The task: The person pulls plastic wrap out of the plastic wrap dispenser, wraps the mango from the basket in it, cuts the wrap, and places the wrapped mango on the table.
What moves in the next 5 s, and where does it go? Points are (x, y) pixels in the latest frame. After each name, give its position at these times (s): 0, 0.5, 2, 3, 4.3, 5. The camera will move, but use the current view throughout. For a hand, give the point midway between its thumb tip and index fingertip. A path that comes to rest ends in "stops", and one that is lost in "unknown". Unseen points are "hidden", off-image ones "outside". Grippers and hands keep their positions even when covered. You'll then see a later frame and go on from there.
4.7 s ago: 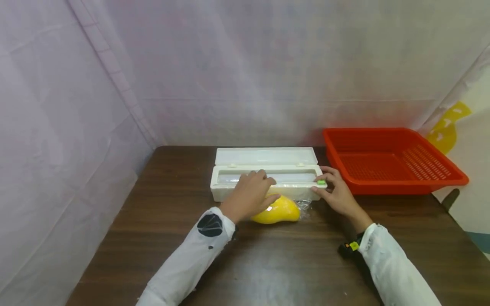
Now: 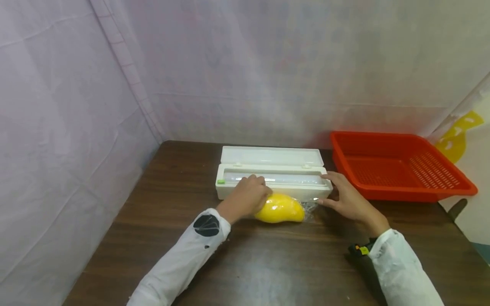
yellow mango: (279, 209) (279, 208) (269, 218) (304, 196) (287, 194) (290, 193)
clear plastic wrap sheet: (280, 207) (281, 207) (268, 218) (314, 197) (287, 194) (290, 194)
left hand: (267, 194) (270, 207) (276, 213) (283, 206) (282, 194) (282, 194)
right hand: (317, 188) (318, 191) (270, 217) (266, 188) (296, 169) (300, 171)

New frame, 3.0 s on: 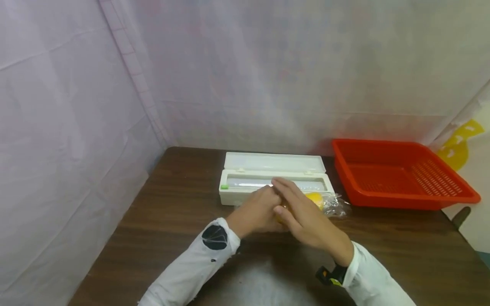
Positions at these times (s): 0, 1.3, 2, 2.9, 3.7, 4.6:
yellow mango: (308, 202) (290, 200) (294, 199) (296, 200) (301, 195) (293, 195)
clear plastic wrap sheet: (317, 203) (290, 200) (294, 200) (297, 201) (301, 196) (293, 195)
left hand: (287, 212) (286, 201) (286, 201) (295, 189) (292, 181) (273, 171)
right hand: (270, 194) (299, 176) (304, 177) (308, 177) (316, 175) (317, 171)

